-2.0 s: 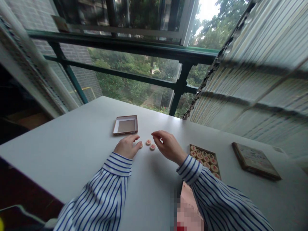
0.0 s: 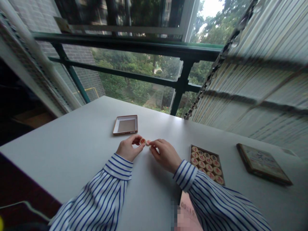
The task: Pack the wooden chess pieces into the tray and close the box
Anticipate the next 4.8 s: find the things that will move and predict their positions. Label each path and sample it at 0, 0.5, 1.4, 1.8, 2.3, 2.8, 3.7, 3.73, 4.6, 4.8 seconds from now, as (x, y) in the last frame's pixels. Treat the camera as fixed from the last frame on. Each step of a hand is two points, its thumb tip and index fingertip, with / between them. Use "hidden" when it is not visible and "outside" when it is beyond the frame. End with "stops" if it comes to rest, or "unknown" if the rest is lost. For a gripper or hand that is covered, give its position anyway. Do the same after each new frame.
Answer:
round wooden chess piece with red character: (143, 141) (145, 141) (153, 145) (155, 144) (165, 144) (180, 142) (205, 134) (206, 134) (209, 137) (210, 138)
left hand: (145, 144)/(143, 140) (148, 144)/(144, 138) (155, 148)/(153, 141) (158, 148)/(155, 142) (166, 147)/(163, 140) (182, 146)/(178, 138) (208, 139)/(204, 131) (209, 139)/(205, 131) (211, 141)/(209, 135) (213, 143)/(211, 136)
right hand: (152, 148)/(148, 145) (156, 143)/(152, 141) (189, 140)/(184, 136) (199, 144)/(193, 139) (206, 145)/(199, 142) (213, 143)/(206, 140) (223, 140)/(215, 137) (223, 140)/(215, 137) stops

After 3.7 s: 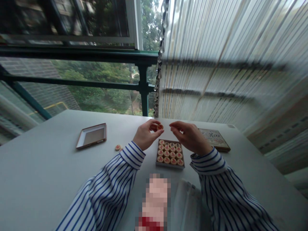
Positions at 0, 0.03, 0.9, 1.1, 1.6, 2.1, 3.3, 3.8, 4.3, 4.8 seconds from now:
round wooden chess piece with red character: (161, 127) (161, 127) (166, 129) (168, 129) stops
left hand: (164, 131)/(161, 125) (165, 131)/(162, 125) (169, 132)/(168, 127) (170, 133)/(169, 128) (172, 135)/(170, 129) (170, 134)/(169, 130) (169, 133)/(170, 130) (169, 132)/(169, 131) (171, 134)/(170, 131) (171, 134)/(168, 133)
right hand: (173, 129)/(169, 127) (174, 129)/(170, 127) (175, 128)/(171, 128) (174, 129)/(171, 128) (172, 131)/(169, 130) stops

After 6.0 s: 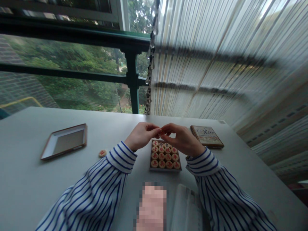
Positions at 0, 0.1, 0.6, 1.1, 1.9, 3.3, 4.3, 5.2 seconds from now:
round wooden chess piece with red character: (160, 133) (160, 133) (161, 133) (161, 133) (162, 134) (163, 142) stops
left hand: (162, 130)/(163, 132) (162, 130)/(162, 132) (162, 130)/(162, 131) (162, 131)/(163, 132) (154, 135)/(155, 133) (154, 139)/(156, 140) stops
right hand: (163, 136)/(160, 133) (162, 136)/(160, 132) (163, 135)/(161, 131) (163, 136)/(161, 132) (163, 136)/(162, 134) (163, 143)/(164, 142) stops

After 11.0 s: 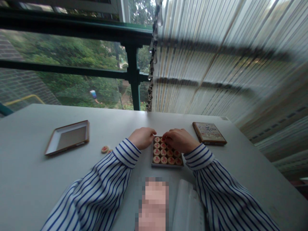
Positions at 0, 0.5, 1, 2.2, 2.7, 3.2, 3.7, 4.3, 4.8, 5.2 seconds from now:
left hand: (155, 136)/(156, 135) (155, 136)/(156, 135) (155, 136)/(156, 135) (152, 122)/(153, 122) (142, 120)/(142, 122) (116, 131)/(117, 131) (113, 150)/(114, 145) (113, 155)/(115, 148) (114, 155)/(115, 150) (116, 152)/(114, 146)
right hand: (166, 139)/(163, 138) (165, 139)/(163, 139) (165, 139)/(163, 139) (173, 122)/(170, 121) (174, 120)/(172, 122) (166, 126)/(164, 127) (146, 138)/(146, 139) (129, 149)/(128, 150) (130, 151)/(128, 152) (132, 150)/(129, 150)

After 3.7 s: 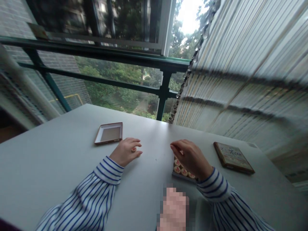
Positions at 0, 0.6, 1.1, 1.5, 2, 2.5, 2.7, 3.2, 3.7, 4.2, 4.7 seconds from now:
round wooden chess piece with red character: (134, 150) (134, 150) (138, 152) (140, 150) (144, 150) (148, 150) (150, 150) (160, 151) (173, 148) (184, 149) (191, 146)
left hand: (141, 151)/(141, 147) (138, 156)/(141, 150) (139, 156)/(140, 152) (141, 154)/(141, 148) (146, 154)/(145, 147) (150, 154)/(148, 148) (152, 155)/(151, 148) (161, 155)/(160, 148) (174, 154)/(172, 147) (185, 154)/(183, 147) (191, 151)/(189, 146)
right hand: (173, 147)/(171, 148) (155, 154)/(152, 155) (155, 156)/(152, 156) (156, 155)/(153, 155) (160, 152)/(157, 152) (167, 150)/(164, 149) (172, 149)/(169, 148) (183, 147)/(180, 146) (190, 148)/(186, 147) (195, 147)/(191, 145) (198, 146)/(195, 146)

